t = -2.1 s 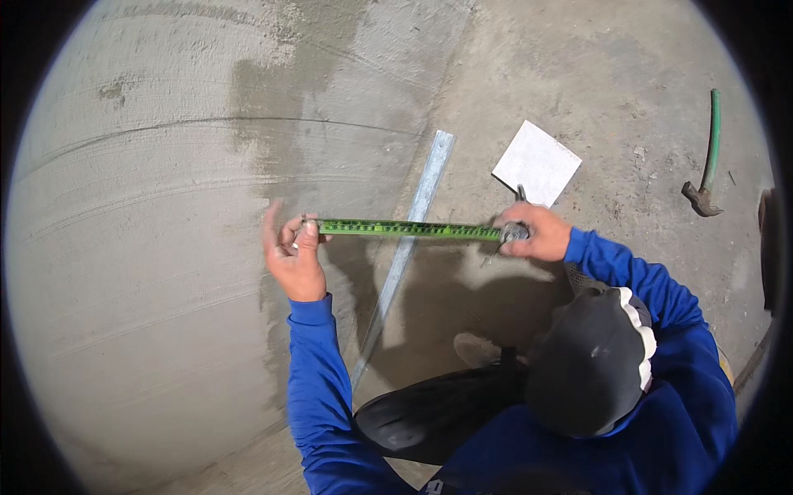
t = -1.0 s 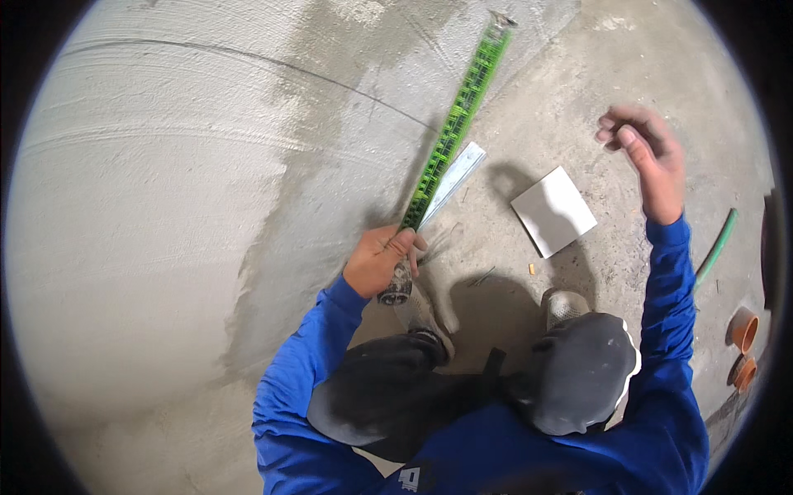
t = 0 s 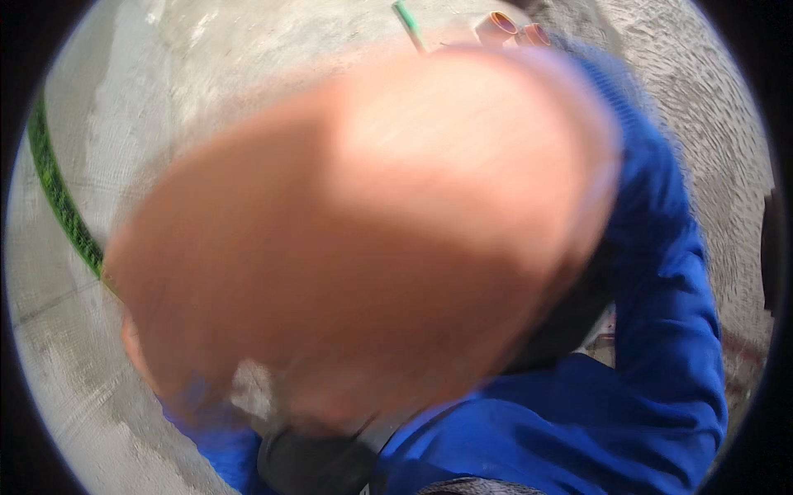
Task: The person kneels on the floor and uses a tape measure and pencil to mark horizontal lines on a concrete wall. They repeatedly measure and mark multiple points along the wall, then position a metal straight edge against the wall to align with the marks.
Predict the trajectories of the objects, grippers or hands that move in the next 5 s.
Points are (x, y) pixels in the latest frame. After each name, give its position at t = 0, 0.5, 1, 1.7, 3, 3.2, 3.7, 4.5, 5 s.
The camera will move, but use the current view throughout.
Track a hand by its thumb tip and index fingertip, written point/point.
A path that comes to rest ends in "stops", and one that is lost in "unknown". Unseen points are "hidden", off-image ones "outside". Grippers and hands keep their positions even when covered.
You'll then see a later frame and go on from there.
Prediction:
green tape measure: (68, 217) (71, 432) hidden (117, 368) (54, 405) hidden hidden hidden hidden
yellow pencil: hidden hidden hidden (220, 325) (193, 312) (188, 313) (185, 310) (189, 307) (191, 306)
left hand: (134, 309)/(154, 304) (127, 479)/(151, 479) unknown

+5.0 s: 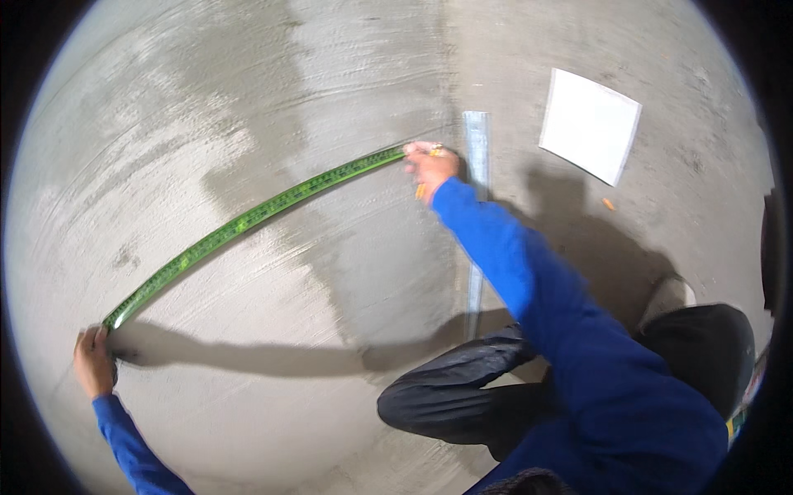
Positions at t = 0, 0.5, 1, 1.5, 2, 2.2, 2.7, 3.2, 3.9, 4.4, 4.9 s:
green tape measure: (235, 228) (226, 233) (229, 231) (237, 227) (232, 234) (230, 232) (233, 225) (241, 246) (221, 261) (214, 262) (243, 221)
yellow pencil: (428, 173) (431, 170) (432, 169) (428, 170) (432, 167) (433, 166) stops
left hand: (97, 331)/(96, 331) (109, 324)/(102, 336) (119, 327)/(110, 333) (113, 327)/(109, 324) (113, 327)/(110, 326) (114, 321)/(112, 325) (114, 325)/(105, 306) (133, 367)/(117, 341) (120, 372)/(111, 357) (135, 375)/(118, 355) (143, 303)/(136, 309)
right hand: (407, 149)/(408, 145) (412, 145)/(416, 142) (411, 144)/(415, 141) (407, 145)/(411, 142) (411, 143)/(415, 140) (413, 142)/(416, 139) (410, 142)/(416, 138) (411, 142)/(416, 138) (417, 139)/(420, 136) stops

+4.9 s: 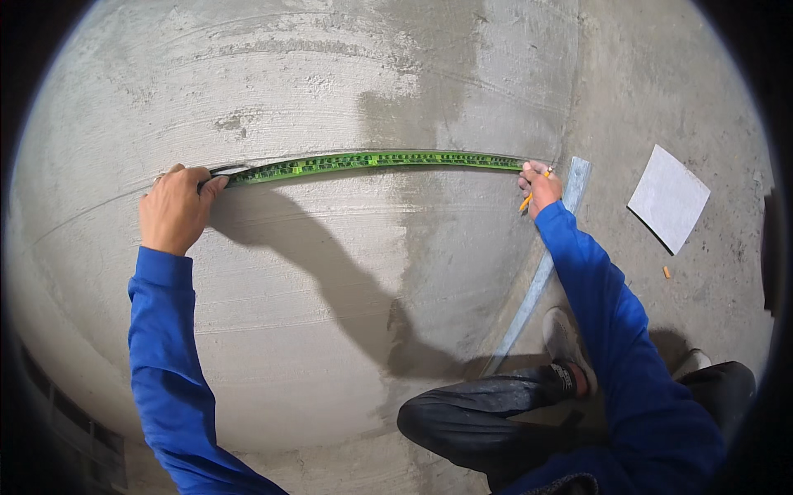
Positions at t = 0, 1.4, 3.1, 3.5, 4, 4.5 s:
left hand: (219, 180)/(204, 185) (236, 176)/(213, 184) stops

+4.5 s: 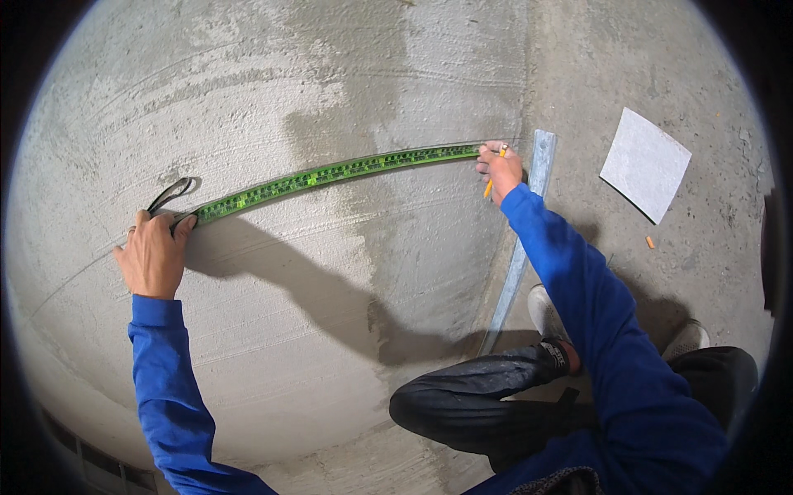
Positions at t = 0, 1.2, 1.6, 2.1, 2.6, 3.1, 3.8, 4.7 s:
green tape measure: (317, 176) (337, 178) (334, 180) (315, 184) (317, 182) (316, 183) (303, 182) (301, 182)
yellow pencil: (494, 173) (488, 179) (490, 179) (494, 183) (554, 158) (367, 162) (353, 190) (352, 182)
right hand: (480, 149)/(483, 146) (476, 156)/(479, 153) (476, 155)/(480, 152) (484, 153)/(484, 155) (546, 122)/(537, 122) (380, 148)/(357, 159) (331, 183)/(330, 172) (327, 180)/(327, 171)

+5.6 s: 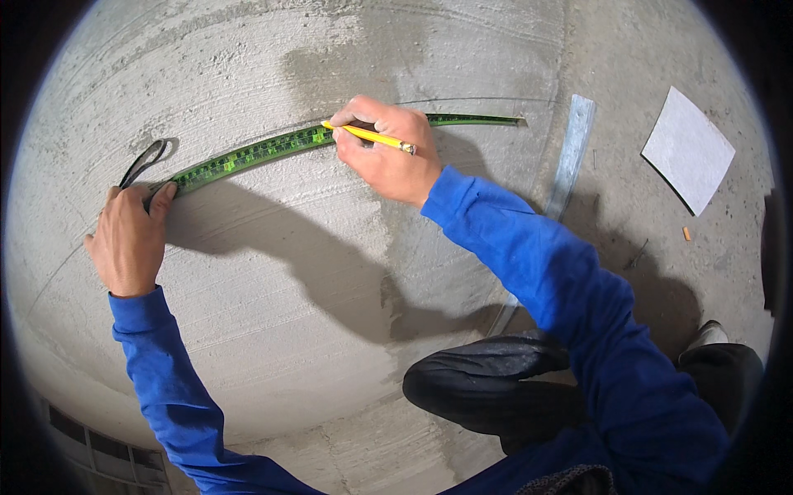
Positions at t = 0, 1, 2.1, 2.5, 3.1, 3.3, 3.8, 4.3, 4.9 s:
green tape measure: (305, 139) (306, 138) (307, 139) (307, 139) (308, 137) (307, 137) (307, 139) (307, 140) (323, 205)
left hand: (170, 185)/(146, 204) (168, 187)/(145, 201) (167, 186)/(145, 203) (166, 186)/(145, 205) (167, 187)/(145, 202) (167, 187)/(147, 201) (167, 186)/(145, 201) (167, 186)/(146, 201) (185, 261)/(167, 265)

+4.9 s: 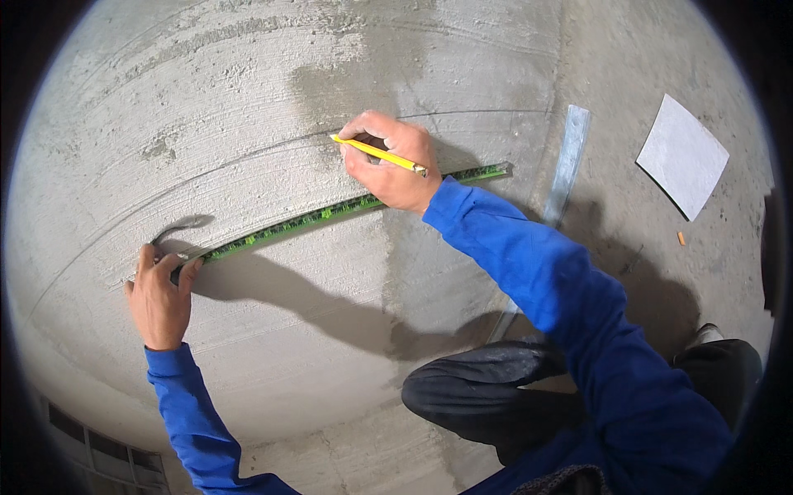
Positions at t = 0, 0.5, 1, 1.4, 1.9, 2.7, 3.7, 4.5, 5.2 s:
green tape measure: (327, 213) (325, 222) (326, 217) (325, 216) (326, 216) (393, 168) (423, 136) (422, 120) (425, 117)
yellow pencil: (379, 153) (374, 151) (375, 148) (375, 149) (376, 145) (455, 274) (490, 205) (496, 208) (490, 212)
left hand: (194, 264)/(176, 267) (196, 271)/(179, 271) (195, 270)/(178, 271) (195, 270)/(179, 271) (195, 270)/(179, 271) (243, 236)/(230, 237) (291, 173)/(271, 174) (275, 148)/(266, 147) (286, 145)/(266, 145)
right hand: (345, 153)/(345, 137) (341, 150)/(343, 136) (341, 151)/(341, 137) (343, 151)/(342, 139) (341, 154)/(341, 142) (420, 263)/(410, 247) (476, 211)/(465, 206) (485, 209)/(481, 217) (483, 216)/(476, 211)

